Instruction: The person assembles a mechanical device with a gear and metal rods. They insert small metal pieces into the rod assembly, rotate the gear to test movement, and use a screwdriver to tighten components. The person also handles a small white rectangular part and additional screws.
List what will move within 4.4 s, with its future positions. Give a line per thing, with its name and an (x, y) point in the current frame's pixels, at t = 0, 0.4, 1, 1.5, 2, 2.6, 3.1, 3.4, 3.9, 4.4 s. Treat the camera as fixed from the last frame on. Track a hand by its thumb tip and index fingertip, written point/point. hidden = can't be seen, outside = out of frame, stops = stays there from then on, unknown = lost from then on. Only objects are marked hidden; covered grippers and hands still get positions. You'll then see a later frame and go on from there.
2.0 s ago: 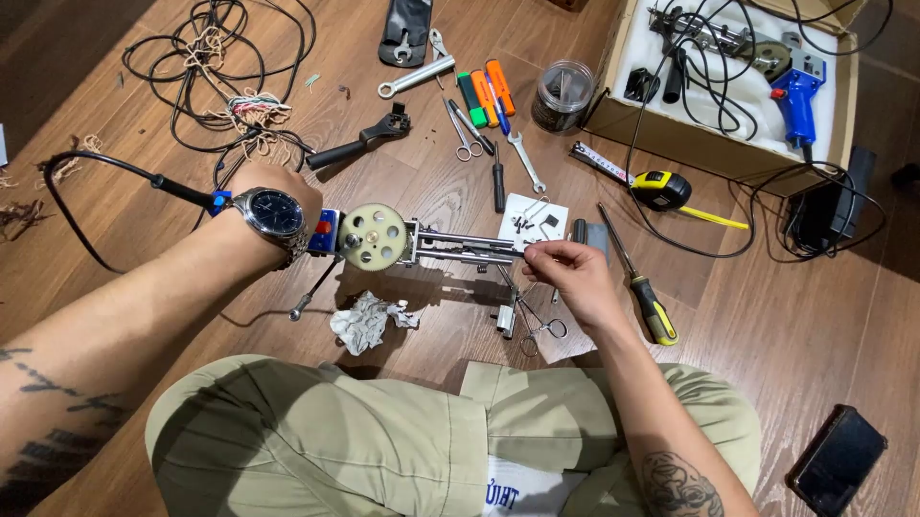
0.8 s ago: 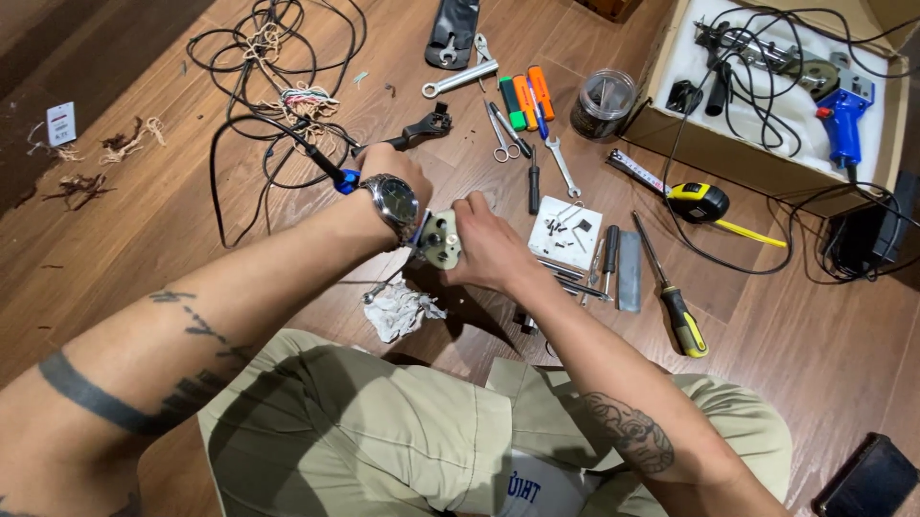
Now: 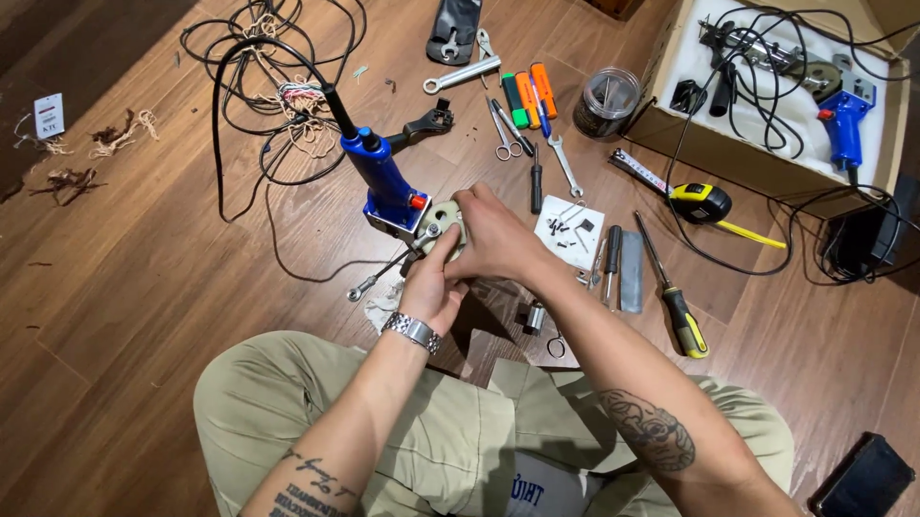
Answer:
blue tufting gun with gear and metal rods: (436, 227) (447, 221) (411, 177) (406, 171) (407, 173) (416, 175) stops
left hand: (461, 221)/(469, 235) (454, 214)/(455, 225) (411, 171)/(422, 178) (405, 170)/(417, 174) (408, 170)/(416, 174) (419, 174)/(425, 176) stops
right hand: (444, 279)/(456, 214) (475, 219)/(498, 171) (580, 224)/(572, 217) (563, 231)/(559, 220) (572, 226)/(570, 222) (573, 236)/(570, 238) (569, 233)/(570, 238) (564, 233)/(568, 237) stops

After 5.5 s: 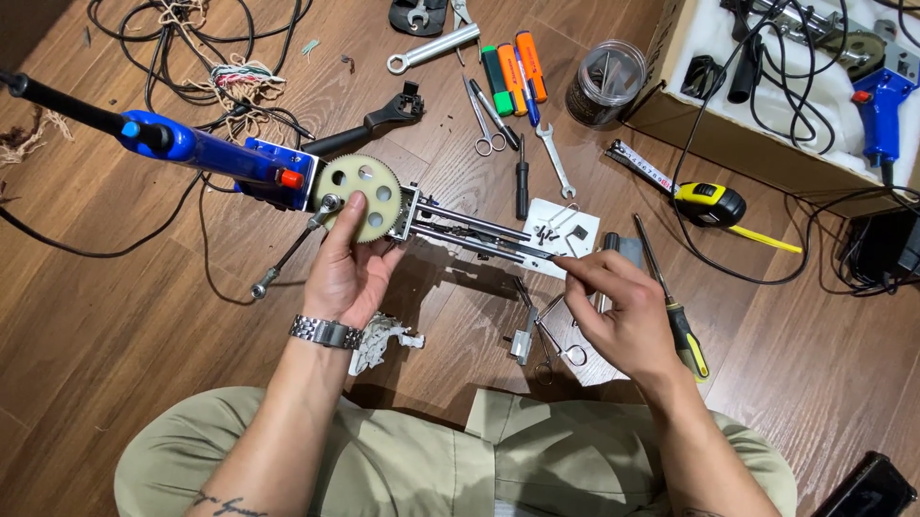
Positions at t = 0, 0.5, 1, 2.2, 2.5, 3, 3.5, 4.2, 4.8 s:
right hand: (571, 278)/(555, 264) (568, 283)/(552, 267) (572, 279)/(553, 264) (563, 281)/(550, 269) (596, 256)/(590, 244) (574, 297)/(566, 295) (567, 309)/(558, 291) (584, 284)/(580, 281) (582, 281)/(585, 278)

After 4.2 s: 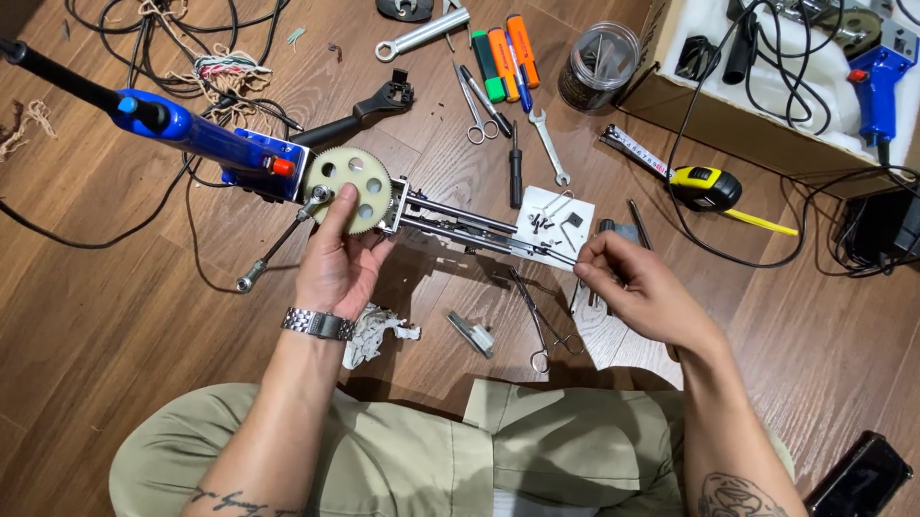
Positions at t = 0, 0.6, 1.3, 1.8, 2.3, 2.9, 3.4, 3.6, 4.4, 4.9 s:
blue tufting gun with gear and metal rods: (346, 190) (347, 190) (345, 188) (349, 190) (352, 191) (354, 193) (360, 195) stops
small white rectangular metal part: hidden hidden hidden (553, 292) (549, 250) (564, 241) (546, 247) (548, 243) (534, 244) (534, 245)
left hand: (348, 189)/(362, 189) (349, 189)/(362, 187) (347, 189)/(360, 186) (352, 187)/(365, 184) (355, 192)/(366, 187) (356, 192)/(368, 192) (362, 193)/(376, 195) stops
right hand: (580, 271)/(576, 268) (578, 268)/(581, 265) (573, 285)/(573, 283) (550, 297)/(560, 303) (566, 269)/(549, 244) (565, 253)/(561, 222) (552, 259)/(555, 234) (551, 252)/(557, 232) (531, 256)/(540, 235) (529, 256)/(538, 234)

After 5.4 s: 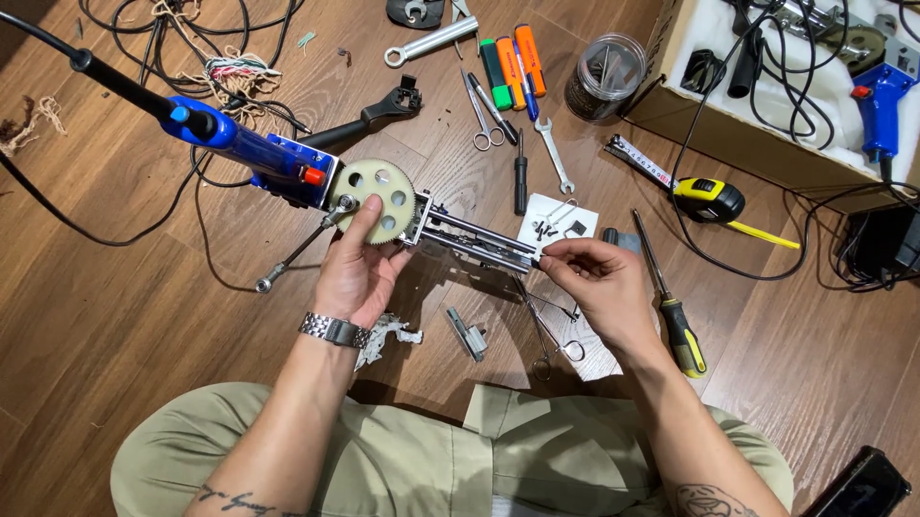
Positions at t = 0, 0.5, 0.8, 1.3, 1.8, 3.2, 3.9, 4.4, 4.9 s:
small white rectangular metal part: (539, 253) (533, 258) (543, 251) (659, 206) (568, 251) hidden hidden hidden hidden
right hand: (537, 264)/(546, 245) (529, 265)/(534, 252) (546, 255)/(552, 241) (659, 213)/(665, 195) (569, 260)/(566, 248) (541, 252)/(547, 232) (524, 258)/(529, 244) (521, 260)/(526, 242) (535, 266)/(537, 241)

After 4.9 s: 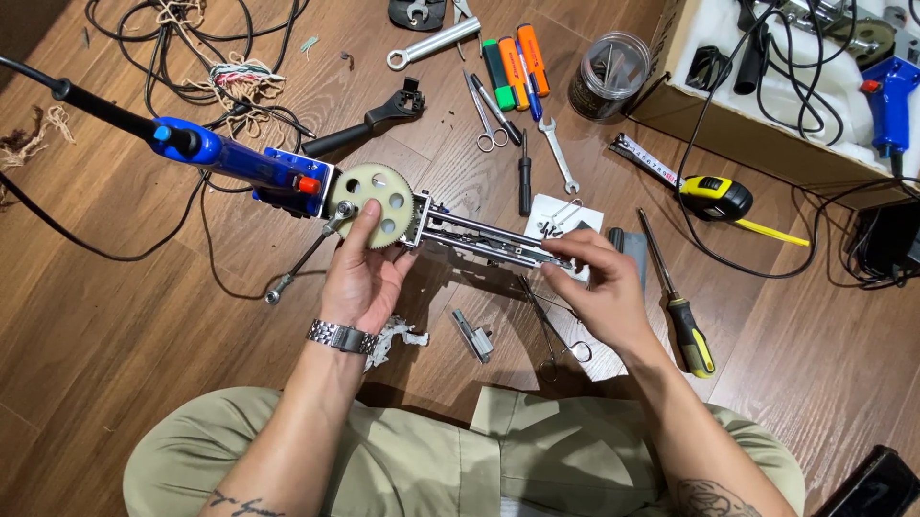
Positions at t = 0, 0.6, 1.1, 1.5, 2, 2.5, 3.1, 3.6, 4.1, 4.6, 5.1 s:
right hand: (539, 268)/(540, 243) (563, 273)/(530, 254) (571, 274)/(527, 254) (572, 271)/(524, 252) (608, 257)/(553, 246) (563, 250)/(561, 241) (550, 250)/(548, 241) (564, 239)/(552, 229) (553, 269)/(547, 253) (533, 261)/(534, 247) (538, 274)/(528, 260)

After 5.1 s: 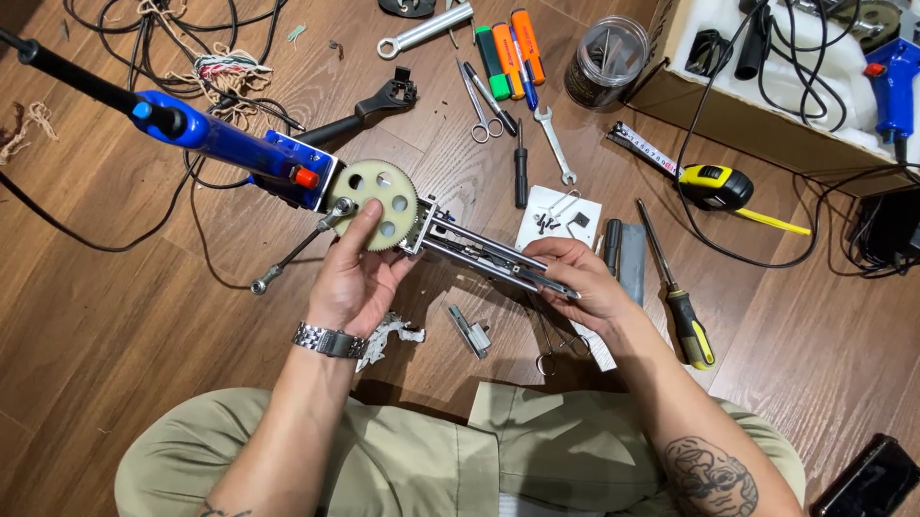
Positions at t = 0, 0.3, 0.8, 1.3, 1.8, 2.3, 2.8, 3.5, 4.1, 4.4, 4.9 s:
blue tufting gun with gear and metal rods: (372, 205) (375, 205) (380, 206) (378, 205) (375, 209) (407, 222) (409, 220) (398, 200) (396, 211) stops
left hand: (371, 207)/(386, 202) (373, 210)/(392, 208) (378, 212)/(394, 210) (377, 212)/(393, 210) (378, 212)/(395, 214) (421, 221)/(417, 231) (420, 213)/(419, 226) (464, 249)/(456, 262) (437, 221)/(454, 249) (410, 216)/(435, 251) (412, 212)/(434, 245)
right hand: (535, 268)/(524, 254) (535, 276)/(524, 264) (527, 281)/(517, 272) (530, 280)/(523, 273) (549, 239)/(541, 231) (458, 200)/(454, 233) (432, 229)/(447, 248) (413, 208)/(410, 222) (415, 211)/(418, 228) (409, 210)/(415, 224) (408, 220)/(414, 233)

